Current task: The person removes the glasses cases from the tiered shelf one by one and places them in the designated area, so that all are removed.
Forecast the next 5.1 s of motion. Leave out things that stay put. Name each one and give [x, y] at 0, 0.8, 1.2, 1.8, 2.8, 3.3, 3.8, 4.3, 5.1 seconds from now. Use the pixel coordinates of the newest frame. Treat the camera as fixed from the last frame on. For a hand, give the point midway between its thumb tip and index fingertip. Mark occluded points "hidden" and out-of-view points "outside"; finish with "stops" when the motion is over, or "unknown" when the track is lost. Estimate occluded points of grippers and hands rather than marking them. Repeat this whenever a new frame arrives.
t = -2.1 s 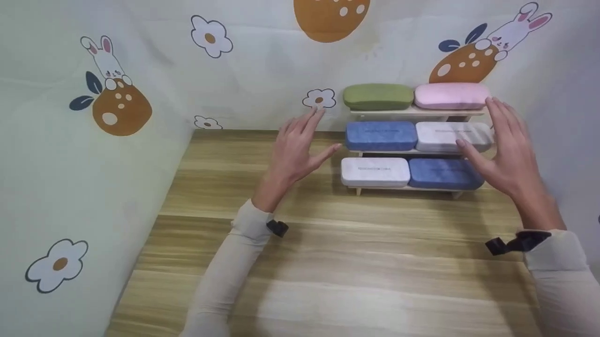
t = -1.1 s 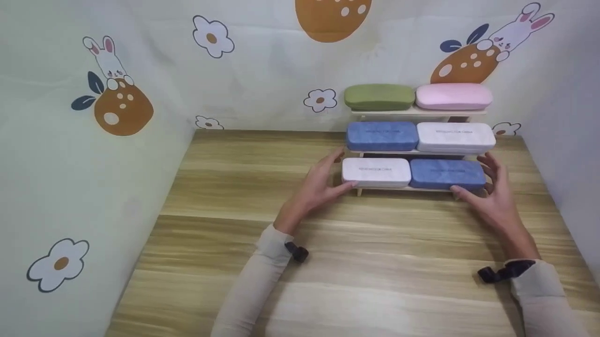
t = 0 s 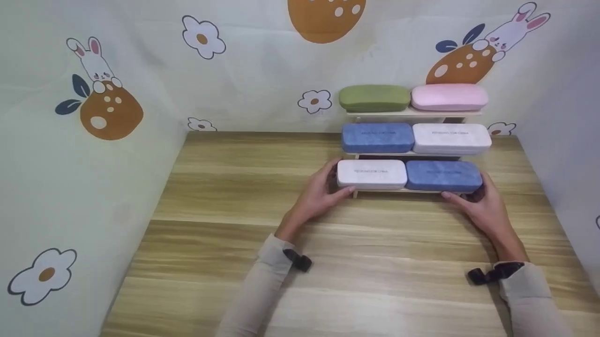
white glasses case: [371, 174] [372, 174] [365, 171] [357, 159] [326, 131] [310, 130] [306, 135] [312, 142] [312, 140]
left hand: [344, 176] [343, 176] [337, 173] [326, 163] [295, 139] [280, 139] [277, 144] [288, 146] [288, 142]

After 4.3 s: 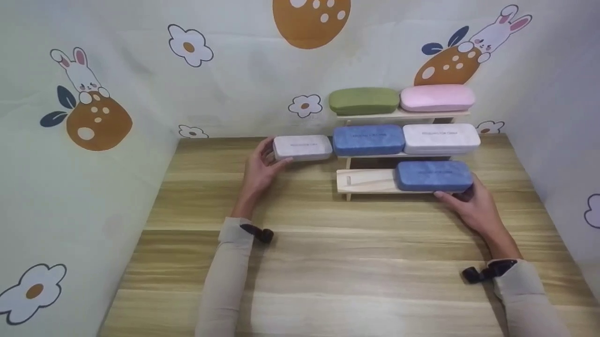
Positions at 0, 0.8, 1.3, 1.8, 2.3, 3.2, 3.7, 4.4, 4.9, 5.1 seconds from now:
left hand: [279, 151] [280, 146] [279, 145] [279, 145] [278, 147] [328, 164] [359, 175] [389, 181] [402, 178] [407, 178]

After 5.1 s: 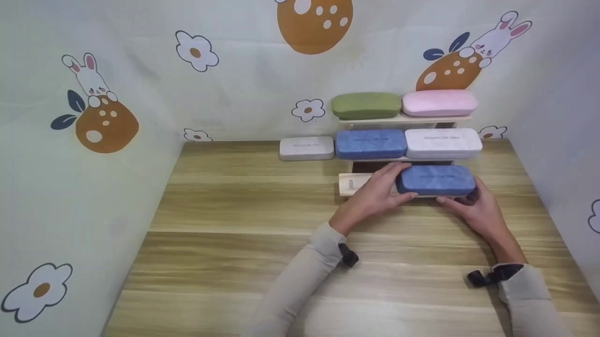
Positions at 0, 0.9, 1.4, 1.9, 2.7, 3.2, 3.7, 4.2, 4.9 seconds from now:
blue glasses case: [437, 180] [437, 180] [433, 182] [425, 183] [399, 163] [377, 159] [353, 148] [332, 145] [305, 142]
left hand: [410, 181] [411, 181] [407, 184] [399, 184] [370, 168] [347, 166] [323, 159] [305, 155] [278, 153]

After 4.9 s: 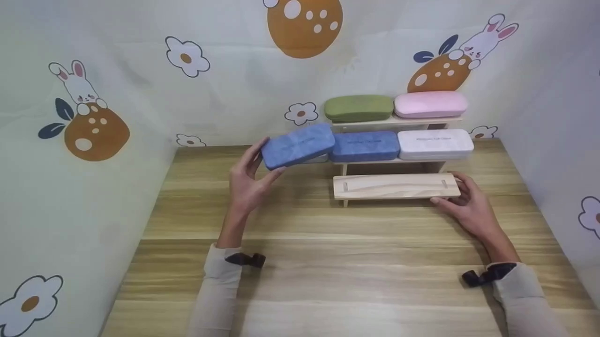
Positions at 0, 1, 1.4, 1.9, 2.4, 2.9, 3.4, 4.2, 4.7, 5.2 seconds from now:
blue glasses case: [298, 146] [266, 151] [258, 157] [247, 158] [244, 159] [244, 158] [246, 154] stops
left hand: [271, 157] [244, 159] [235, 163] [223, 164] [221, 165] [220, 164] [223, 160] [231, 154] [267, 142] [299, 144]

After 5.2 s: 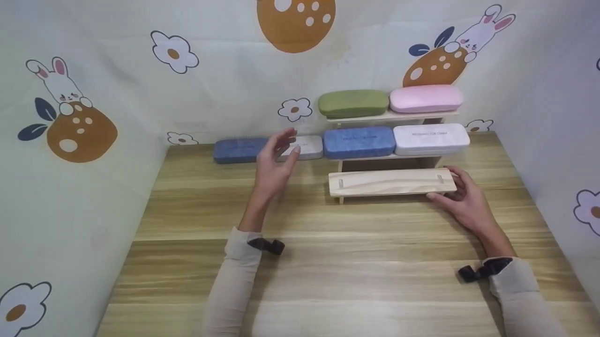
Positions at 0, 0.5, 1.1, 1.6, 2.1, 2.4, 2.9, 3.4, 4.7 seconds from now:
blue glasses case: [359, 141] [359, 141] [359, 141] [359, 141] [358, 141] [354, 142] [348, 141] [326, 140] [289, 155]
left hand: [293, 141] [320, 145] [331, 144] [330, 144] [330, 145] [326, 146] [320, 144] [296, 144] [262, 160]

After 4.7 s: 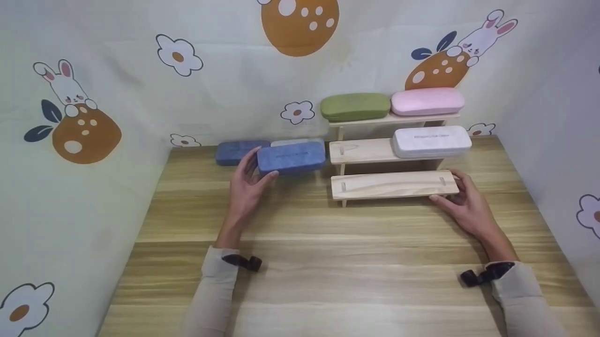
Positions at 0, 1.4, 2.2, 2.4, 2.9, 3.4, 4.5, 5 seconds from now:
blue glasses case: [292, 157] [297, 171] stops
left hand: [265, 162] [273, 173] [273, 172] [273, 172] [273, 171] [275, 163] [375, 158] [389, 149]

